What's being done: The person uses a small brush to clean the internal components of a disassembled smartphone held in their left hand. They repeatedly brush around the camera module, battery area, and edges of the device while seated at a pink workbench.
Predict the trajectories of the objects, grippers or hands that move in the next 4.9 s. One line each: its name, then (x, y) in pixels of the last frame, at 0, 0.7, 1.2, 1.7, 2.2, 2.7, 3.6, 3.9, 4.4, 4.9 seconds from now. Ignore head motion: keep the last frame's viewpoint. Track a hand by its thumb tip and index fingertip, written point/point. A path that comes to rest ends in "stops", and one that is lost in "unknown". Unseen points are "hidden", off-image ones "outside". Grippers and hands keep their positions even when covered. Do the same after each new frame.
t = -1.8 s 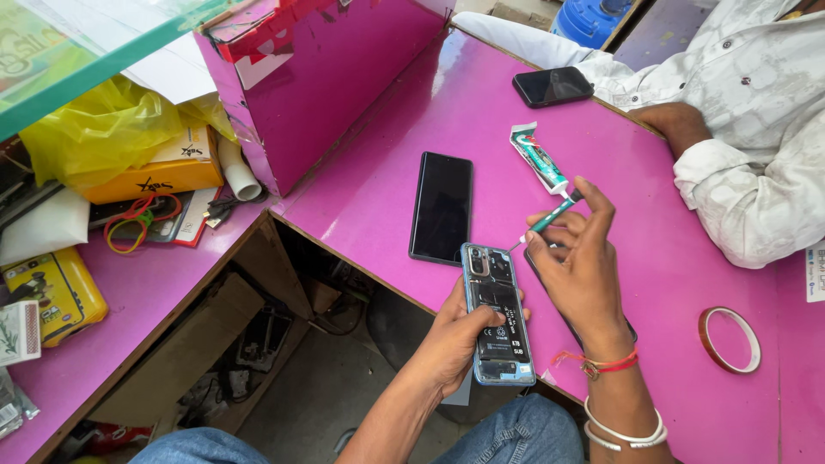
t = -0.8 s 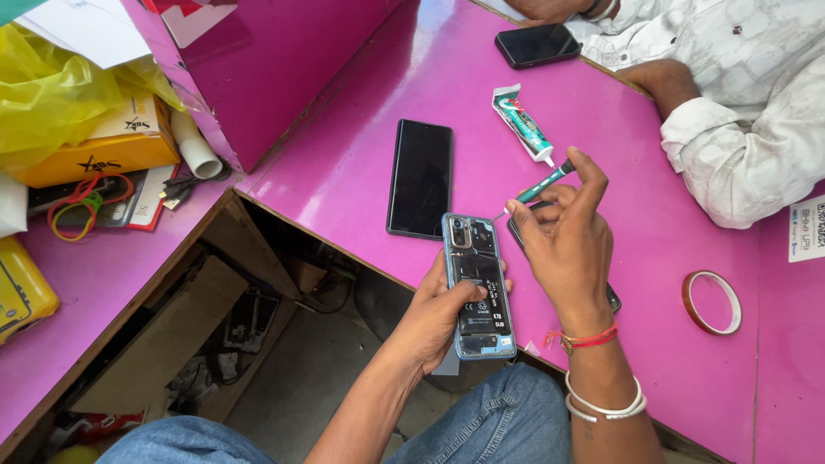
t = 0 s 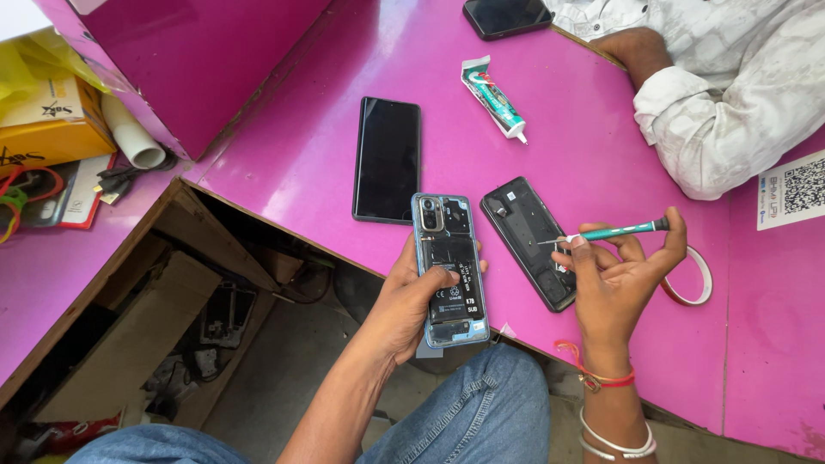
opened blue smartphone: (450, 271) (449, 273) (445, 275) (489, 322) (487, 330) (467, 313) (456, 289) stops
teal precision screwdriver: (610, 232) (542, 239) (580, 241) (581, 281) (566, 289) (553, 273) (561, 246) (558, 243) stops
left hand: (452, 282)/(453, 225) (420, 254)/(462, 226) (406, 255)/(460, 226) (444, 290)/(507, 260) (446, 299)/(503, 269) (429, 284)/(482, 255) (445, 283)/(464, 242) stops
right hand: (579, 239)/(667, 212) (528, 245)/(589, 184) (557, 239)/(632, 193) (548, 274)/(660, 221) (540, 288)/(662, 225) (534, 278)/(604, 212) (536, 249)/(618, 237) (533, 247)/(614, 234) (529, 250)/(611, 240) (524, 252)/(607, 239)

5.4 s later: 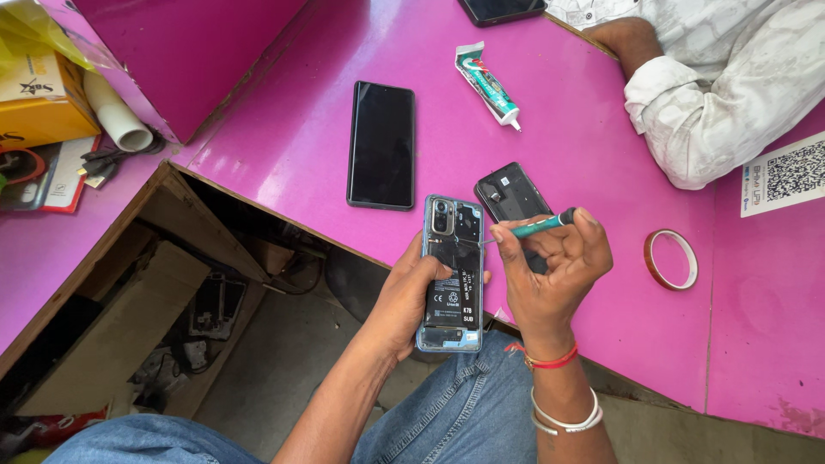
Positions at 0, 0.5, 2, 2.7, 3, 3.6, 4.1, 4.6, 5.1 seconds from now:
teal precision screwdriver: (531, 228) (523, 216) (535, 208) (533, 207) (594, 199) (512, 289) (403, 409) (775, 391) (754, 337)
smartphone in red case: hidden hidden hidden (103, 372) (103, 372) (103, 372) (9, 437) (678, 283) (683, 276)
right hand: (506, 233)/(578, 210) (522, 207)/(571, 183) (520, 219)/(581, 172) (518, 233)/(593, 179) (579, 219)/(652, 157) unknown

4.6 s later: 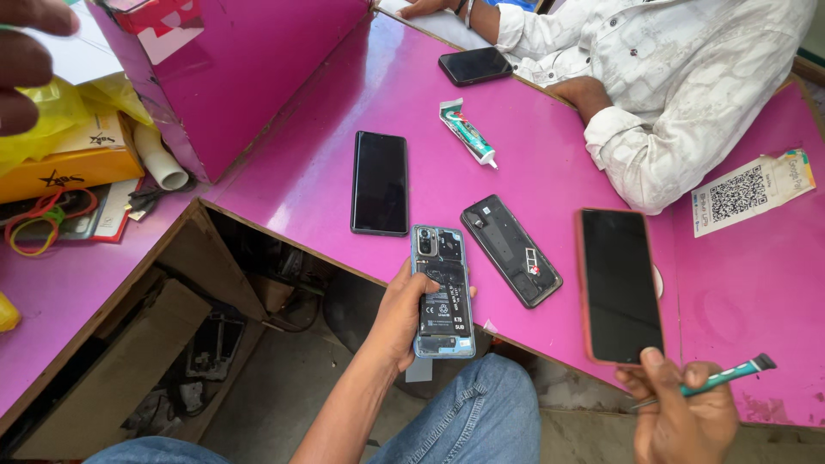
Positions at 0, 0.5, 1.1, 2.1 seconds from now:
teal precision screwdriver: (715, 379) (703, 339) (526, 216) (507, 250)
right hand: (652, 360)/(679, 384) (656, 330)/(683, 347) (505, 224)/(528, 225) (482, 251)/(498, 246)

